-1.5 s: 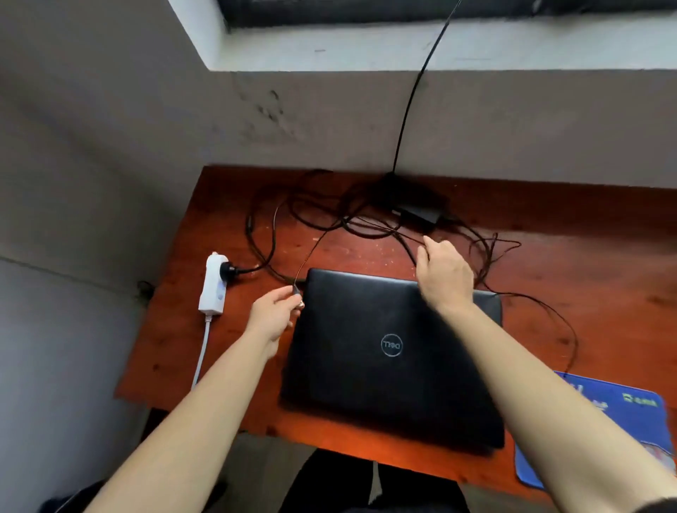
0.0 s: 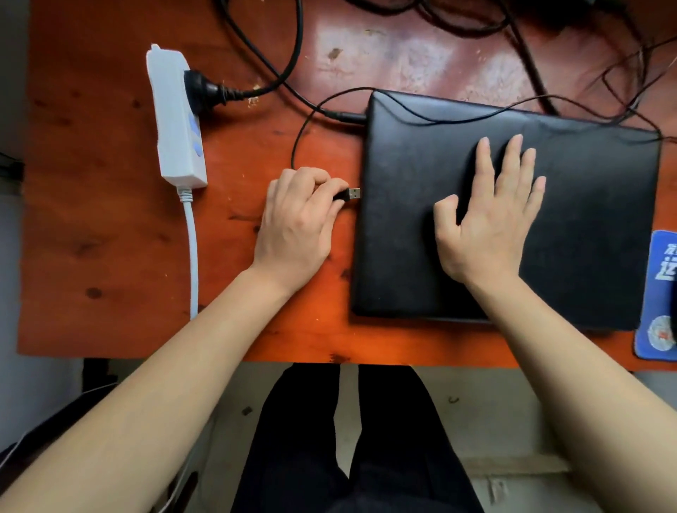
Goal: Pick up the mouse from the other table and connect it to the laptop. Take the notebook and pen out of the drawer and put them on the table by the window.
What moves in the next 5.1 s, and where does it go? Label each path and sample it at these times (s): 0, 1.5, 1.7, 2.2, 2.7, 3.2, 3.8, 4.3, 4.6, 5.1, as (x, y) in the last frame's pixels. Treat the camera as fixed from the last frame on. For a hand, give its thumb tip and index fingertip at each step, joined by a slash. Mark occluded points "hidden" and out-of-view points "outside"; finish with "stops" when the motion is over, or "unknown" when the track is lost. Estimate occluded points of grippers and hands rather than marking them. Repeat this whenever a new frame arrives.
left hand: (335, 197)/(337, 183) (343, 196)/(342, 184) (346, 197)/(349, 184) (350, 202)/(347, 161) (354, 219)/(330, 178) unknown
right hand: (454, 199)/(491, 143) (452, 196)/(492, 141) (454, 195)/(493, 141) (452, 195)/(492, 142) (444, 194)/(488, 148) (261, 106)/outside unknown

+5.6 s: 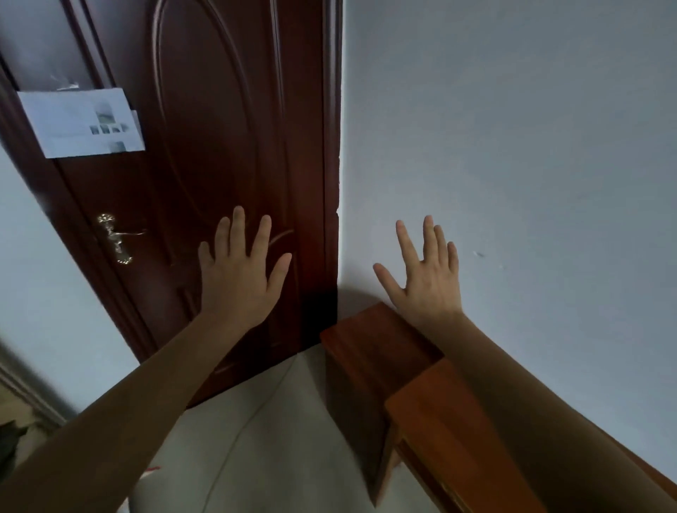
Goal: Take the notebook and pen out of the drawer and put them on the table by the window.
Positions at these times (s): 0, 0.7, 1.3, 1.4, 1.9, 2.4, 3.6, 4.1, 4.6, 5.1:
wooden drawer: hidden hidden (348, 388) (348, 388) (348, 388) (348, 388) (336, 402) (340, 401) (335, 393) (335, 393)
black and silver pen: hidden hidden hidden hidden hidden hidden (359, 402) (359, 402) (359, 402) (369, 416)
left hand: (284, 255)/(262, 221) (341, 198)/(338, 178) (346, 213)/(354, 200) (343, 219)/(352, 206) (351, 288)/(353, 272) (333, 348)/(320, 330) (299, 383)/(296, 370) (304, 384)/(303, 370) (298, 370)/(295, 352) (325, 386)/(327, 361)
right hand: (380, 263)/(404, 223) (393, 215)/(418, 196) (381, 244)/(410, 232) (375, 248)/(403, 235) (380, 323)/(406, 317) (359, 407)/(382, 416) (333, 438)/(351, 460) (335, 434)/(353, 447) (335, 431)/(364, 446) (361, 423)/(374, 421)

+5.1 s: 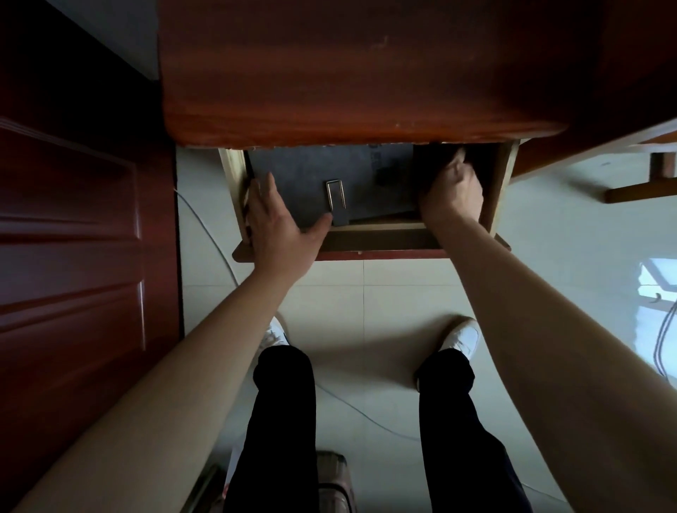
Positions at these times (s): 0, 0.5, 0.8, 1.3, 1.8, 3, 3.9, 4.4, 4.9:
wooden drawer: (368, 203) (368, 203) (368, 203) (368, 203) (368, 203) (349, 152) hidden hidden hidden
gray ring-bound notebook with clasp: (330, 183) (332, 185) (341, 196) (301, 269) (135, 264) (204, 271) hidden hidden hidden
black and silver pen: (458, 157) (443, 189) (434, 211) (416, 250) (401, 300) (386, 181) hidden hidden hidden
left hand: (330, 214)/(268, 171) (350, 225)/(280, 169) (315, 237)/(312, 172) (246, 310)/(270, 272) (137, 302)/(135, 308) (203, 282)/(198, 309) unknown
right hand: (442, 180)/(452, 152) (405, 160)/(421, 164) (419, 183)/(408, 205) (412, 252)/(405, 256) (385, 285)/(386, 281) (355, 184)/(363, 152) unknown

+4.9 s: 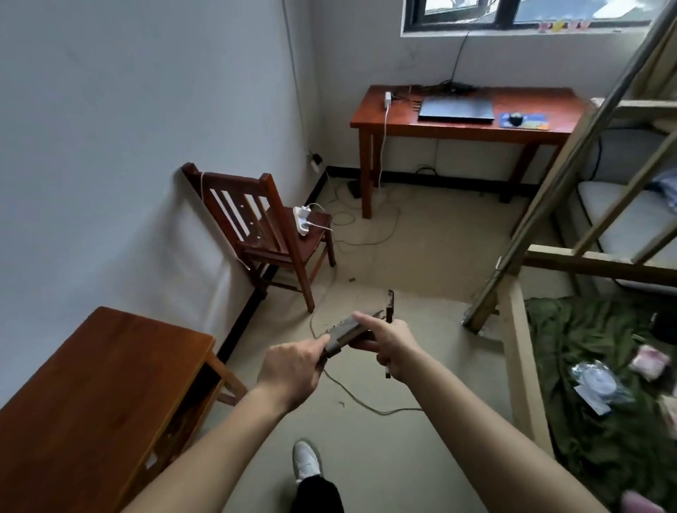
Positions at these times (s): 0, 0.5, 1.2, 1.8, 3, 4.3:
gray ring-bound notebook with clasp: (345, 332) (382, 212) (460, 128) (490, 95) (550, 97) (547, 96)
black and silver pen: (389, 331) (442, 190) (497, 129) (522, 92) (571, 92) (519, 106)
left hand: (329, 355)/(332, 334) (372, 177)/(373, 197) (447, 101)/(455, 116) (478, 65)/(485, 82) (543, 77)/(544, 90) (499, 107)/(491, 101)
right hand: (353, 314)/(358, 333) (422, 185)/(425, 188) (496, 116)/(482, 122) (523, 83)/(510, 89) (569, 88)/(563, 91) (518, 104)/(524, 107)

